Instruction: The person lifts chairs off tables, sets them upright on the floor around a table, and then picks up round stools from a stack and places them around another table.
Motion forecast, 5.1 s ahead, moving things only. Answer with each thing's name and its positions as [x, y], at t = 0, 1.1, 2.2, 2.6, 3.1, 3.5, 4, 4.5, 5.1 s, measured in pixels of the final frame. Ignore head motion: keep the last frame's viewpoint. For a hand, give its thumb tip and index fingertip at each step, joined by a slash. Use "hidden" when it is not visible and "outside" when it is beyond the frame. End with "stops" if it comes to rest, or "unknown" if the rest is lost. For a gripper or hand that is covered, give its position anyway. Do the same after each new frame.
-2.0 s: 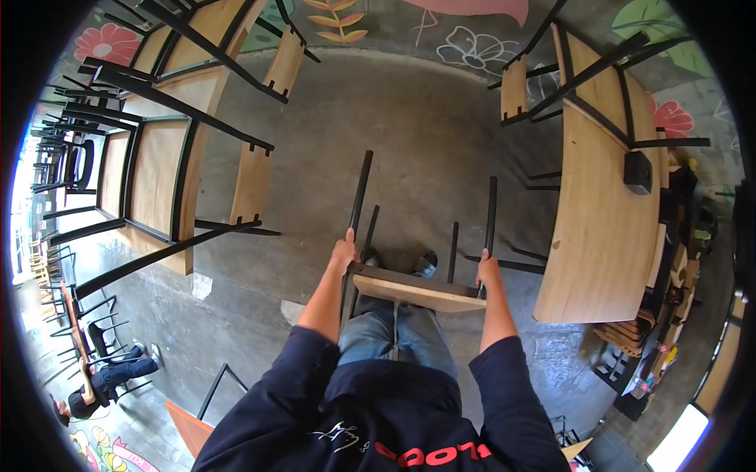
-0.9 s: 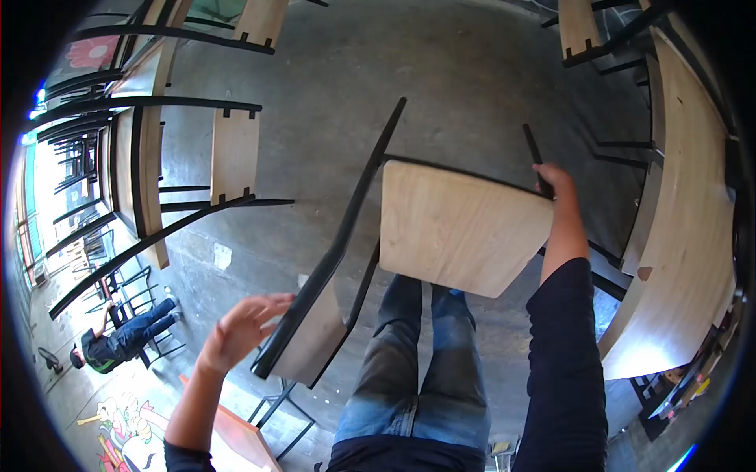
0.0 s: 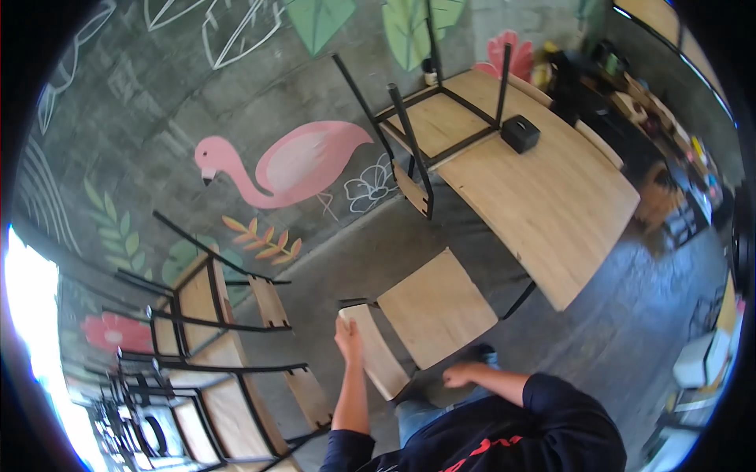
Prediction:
wooden chair with black metal frame: [423, 316] [424, 309] [418, 317] [421, 293] [441, 259] [443, 240] [459, 244] [469, 247] [477, 246]
left hand: [352, 321]/[342, 315] [341, 293]/[339, 300] [353, 305]/[348, 314] [370, 272]/[366, 275] [402, 244]/[406, 247] [421, 244]/[426, 243] [428, 228]/[430, 236] [443, 224]/[443, 228] [449, 213]/[449, 217]
right hand: [445, 387]/[446, 383] [394, 368]/[390, 370] [398, 362]/[397, 364] [405, 354]/[407, 355] [446, 325]/[441, 331] [450, 292]/[462, 285] [485, 303]/[495, 300] [499, 301]/[506, 296] [504, 287]/[509, 282]

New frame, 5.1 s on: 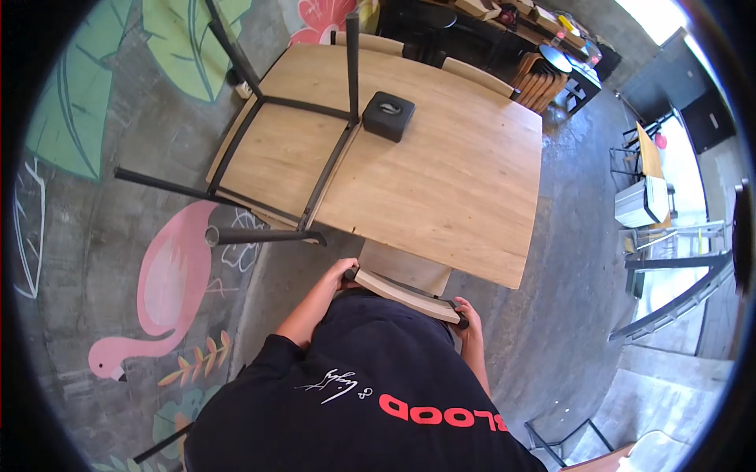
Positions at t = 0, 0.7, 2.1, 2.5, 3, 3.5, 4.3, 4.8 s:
wooden chair with black metal frame: [279, 163] [279, 163] [280, 162] [280, 169] [286, 196] [262, 288] [345, 380] [363, 354]
left hand: [358, 266]/[359, 267] [356, 257]/[359, 260] [290, 223]/[293, 234] [276, 231]/[277, 232] [247, 297]/[246, 303] [209, 402]/[221, 408] [247, 405]/[263, 407] [268, 369]/[281, 374]
right hand: [457, 309]/[457, 297] [452, 296]/[449, 293] [391, 340]/[390, 334] [333, 339]/[330, 329] [355, 170]/[364, 153] [301, 258]/[312, 268] [306, 326]/[323, 333] [312, 307]/[328, 311]

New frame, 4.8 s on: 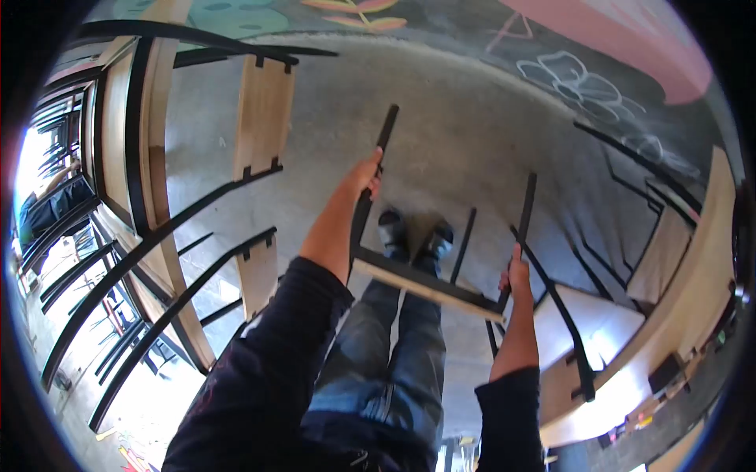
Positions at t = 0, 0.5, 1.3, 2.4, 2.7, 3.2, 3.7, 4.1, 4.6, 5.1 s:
wooden chair with black metal frame: [425, 283] [432, 272] [443, 191] [470, 168] [477, 172] [468, 163] [489, 180] [518, 204] [581, 215] [607, 210]
left hand: [380, 146]/[376, 173] [334, 201]/[344, 216] [295, 264]/[265, 222] [421, 191]/[436, 184] [484, 179]/[519, 163] [450, 57]/[447, 34] [524, 79]/[508, 78] [572, 131]/[549, 124] [672, 155]/[658, 148] [697, 187]/[690, 180]
right hand: [517, 244]/[509, 268] [530, 212]/[523, 236] [549, 132]/[559, 133] [344, 259]/[333, 236] [350, 251]/[340, 226] [358, 240]/[341, 227] [407, 295]/[389, 274] [456, 349]/[447, 333] [552, 322]/[545, 308] [621, 311]/[616, 304]

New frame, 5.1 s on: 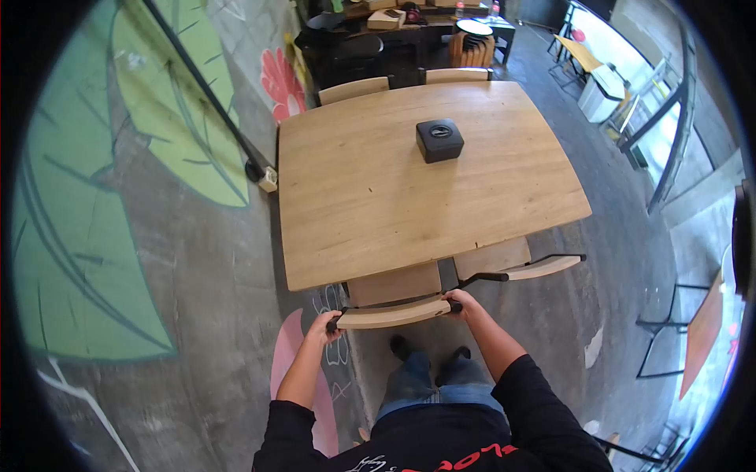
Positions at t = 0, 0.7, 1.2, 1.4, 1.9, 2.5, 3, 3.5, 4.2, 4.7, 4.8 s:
wooden chair with black metal frame: [393, 295] [391, 288] [387, 275] stops
left hand: [339, 311]/[342, 317] [336, 289]/[339, 297] [372, 416]/[371, 418] [431, 410]/[427, 410] [498, 421]/[494, 418] [621, 324]/[616, 319] [655, 276]/[652, 275] [652, 273]/[647, 273] [643, 127]/[644, 129] [636, 87]/[637, 88] [633, 88]/[633, 90]
right hand: [442, 297]/[441, 296] [440, 259]/[434, 267] [505, 343]/[493, 349] [544, 359]/[535, 360] [561, 405]/[557, 402] [645, 344]/[643, 338] [668, 324]/[664, 320] [693, 253]/[690, 249] [667, 170]/[663, 169] [645, 126]/[641, 124] [641, 113]/[638, 112]

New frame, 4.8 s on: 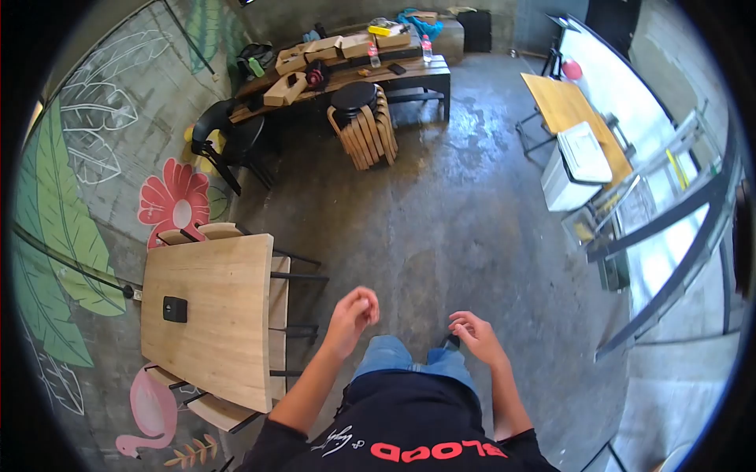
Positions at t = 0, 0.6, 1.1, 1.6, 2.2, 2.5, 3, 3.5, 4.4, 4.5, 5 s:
round black stool with wooden legs: [354, 101] [354, 101] [354, 101] [354, 101] [354, 101] [355, 101] [354, 90] [366, 48] [453, 58] [450, 65] [446, 113]
left hand: [368, 301]/[371, 304] [361, 173]/[366, 175] [409, 98]/[414, 97] [361, 72]/[363, 74] [335, 93]/[335, 94] [342, 99]/[340, 106] [338, 94]/[342, 97] [371, 48]/[371, 54] [489, 23]/[503, 43] [488, 24]/[502, 45] [483, 70]/[488, 83]
right hand: [458, 327]/[455, 318] [446, 139]/[442, 134] [483, 127]/[483, 132] [413, 48]/[413, 52] [365, 54]/[364, 60] [361, 81]/[363, 84] [356, 65]/[356, 71] [358, 17]/[351, 29] [409, 32]/[403, 49] [402, 38]/[398, 57] [392, 80]/[385, 102]

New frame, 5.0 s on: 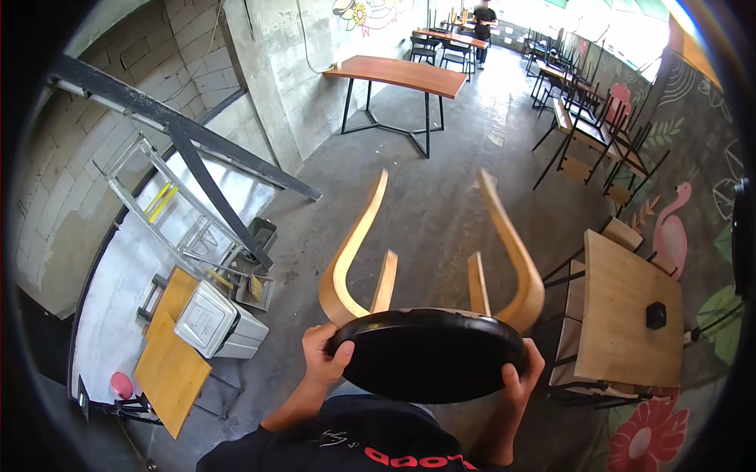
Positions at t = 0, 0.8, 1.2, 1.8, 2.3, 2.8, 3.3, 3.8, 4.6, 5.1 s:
round black stool with wooden legs: [428, 340] [440, 204] [451, 157] [438, 131] [425, 120] [395, 105] [361, 94] [346, 109] stops
left hand: [350, 347]/[349, 339] [440, 179]/[427, 175] [444, 134]/[433, 139] [424, 110]/[418, 120] [421, 96]/[416, 102] [382, 107]/[370, 107] [362, 98]/[353, 109] [344, 111]/[334, 116] [334, 107]/[330, 109] [354, 91]/[354, 92]
right hand: [504, 366]/[515, 345] [481, 218]/[479, 224] [479, 146]/[476, 155] [458, 123]/[459, 128] [445, 126]/[448, 131] [409, 93]/[408, 97] [372, 83]/[371, 87] [361, 101]/[357, 107] [359, 106]/[360, 108] [383, 98]/[381, 98]

